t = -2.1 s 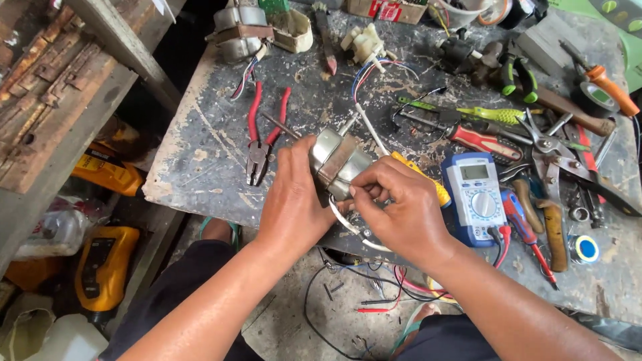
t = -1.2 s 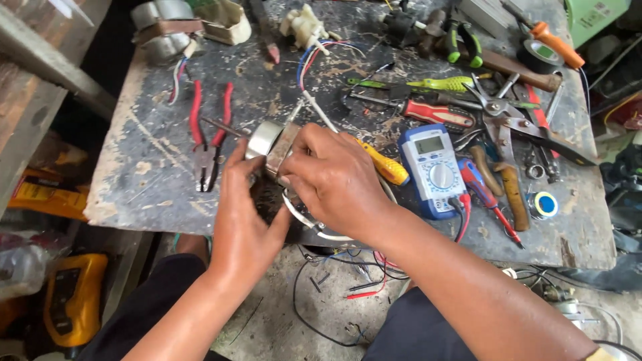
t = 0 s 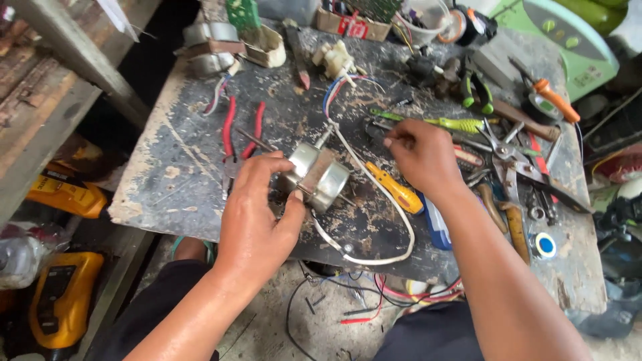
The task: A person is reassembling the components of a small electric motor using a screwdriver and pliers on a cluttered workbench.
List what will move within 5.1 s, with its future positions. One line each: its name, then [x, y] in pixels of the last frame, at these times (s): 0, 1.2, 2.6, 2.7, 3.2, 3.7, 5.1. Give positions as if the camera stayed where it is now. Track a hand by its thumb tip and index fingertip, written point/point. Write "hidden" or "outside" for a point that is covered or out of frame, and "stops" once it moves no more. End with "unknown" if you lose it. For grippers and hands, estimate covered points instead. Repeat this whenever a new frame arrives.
yellow-handled screwdriver: [391, 187] [387, 183] [381, 227] [381, 227] [376, 229] [376, 227] [364, 234]
left hand: [293, 200]/[289, 169] [281, 182]/[286, 165] [291, 184]/[289, 194] [291, 184]/[290, 194] [288, 184]/[290, 190] [284, 188]/[290, 182] [283, 192]/[290, 182]
right hand: [391, 146]/[391, 142] [391, 195]/[390, 175] [382, 241]/[380, 219] [382, 242]/[381, 219] [376, 243]/[375, 220] [378, 238]/[380, 220] [373, 242]/[370, 240]

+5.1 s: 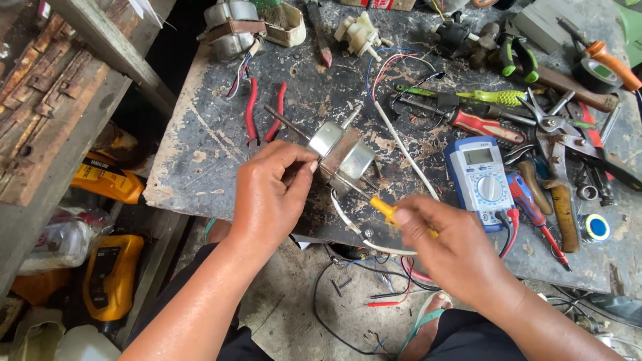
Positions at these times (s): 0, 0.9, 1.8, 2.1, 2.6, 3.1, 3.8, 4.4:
small silver electric motor with white cable: [341, 154] [340, 151] [341, 153] [341, 151] [343, 153] [333, 147] [329, 150] [334, 149]
yellow-handled screwdriver: [392, 214] [399, 214] [407, 209] [408, 209] [401, 216] [389, 211] stops
left hand: [308, 171]/[315, 161] [308, 171]/[317, 156] [308, 171]/[319, 159] [309, 170]/[319, 158] [309, 171]/[317, 164] [294, 169]/[305, 154] [286, 167]/[299, 155] [293, 167]/[305, 157]
right hand: [401, 222]/[399, 220] [398, 227]/[398, 207] [406, 224]/[407, 211] [406, 222]/[406, 213] [398, 234]/[403, 205] [391, 223]/[393, 208] [390, 216]/[397, 217] [390, 220]/[390, 217]

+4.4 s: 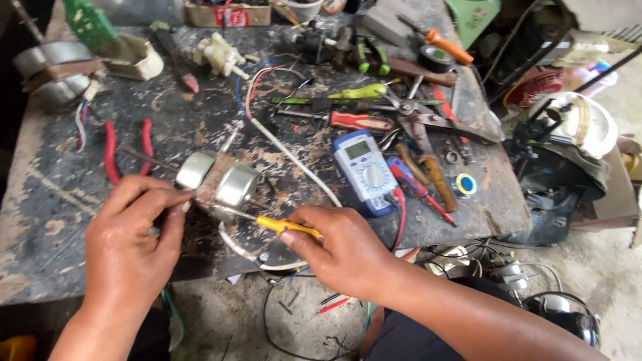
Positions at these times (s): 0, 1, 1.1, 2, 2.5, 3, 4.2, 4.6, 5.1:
small silver electric motor with white cable: [218, 182] [225, 183] [224, 184] [227, 155] [191, 195] [190, 210] [210, 208] [208, 208] [204, 206]
yellow-handled screwdriver: [284, 227] [293, 230] [299, 228] [336, 189] [333, 197] [357, 177] [346, 142] [354, 161] [347, 159]
left hand: [176, 213]/[186, 200] [178, 214]/[189, 202] [170, 211]/[184, 197] [234, 165]/[173, 98] [203, 230]/[141, 192] [188, 243]/[160, 235] [212, 252]/[182, 235] [214, 253]/[186, 244] [215, 242]/[184, 244]
right hand: [290, 238]/[291, 234] [296, 240]/[294, 234] [300, 239]/[298, 230] [339, 197]/[334, 184] [339, 205]/[331, 189] [359, 189]/[358, 172] [345, 155]/[341, 131] [360, 169]/[350, 157] [352, 169]/[352, 153]

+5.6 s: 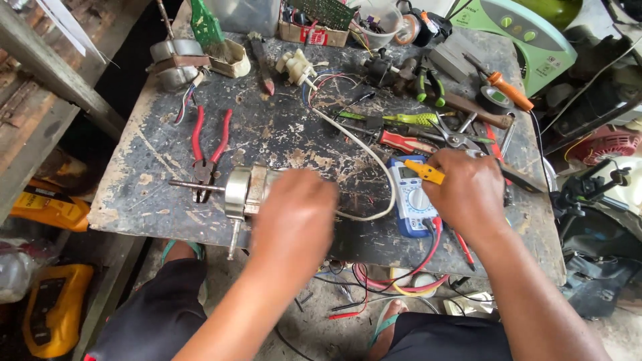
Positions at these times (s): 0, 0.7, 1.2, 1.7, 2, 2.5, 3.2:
yellow-handled screwdriver: [425, 172] [465, 177] [285, 214] [283, 216] [276, 214] [265, 227] [298, 241]
left hand: [326, 201]/[331, 197] [362, 186]/[360, 186] [223, 211]/[223, 211] [229, 211]/[230, 212] [230, 212]/[231, 214] [220, 212]/[227, 213] [220, 215]/[223, 214]
right hand: [431, 186]/[435, 169] [452, 185]/[459, 169] [272, 223]/[274, 214] [269, 223]/[274, 218] [267, 218]/[265, 214] [257, 215]/[256, 213] [290, 245]/[283, 216]

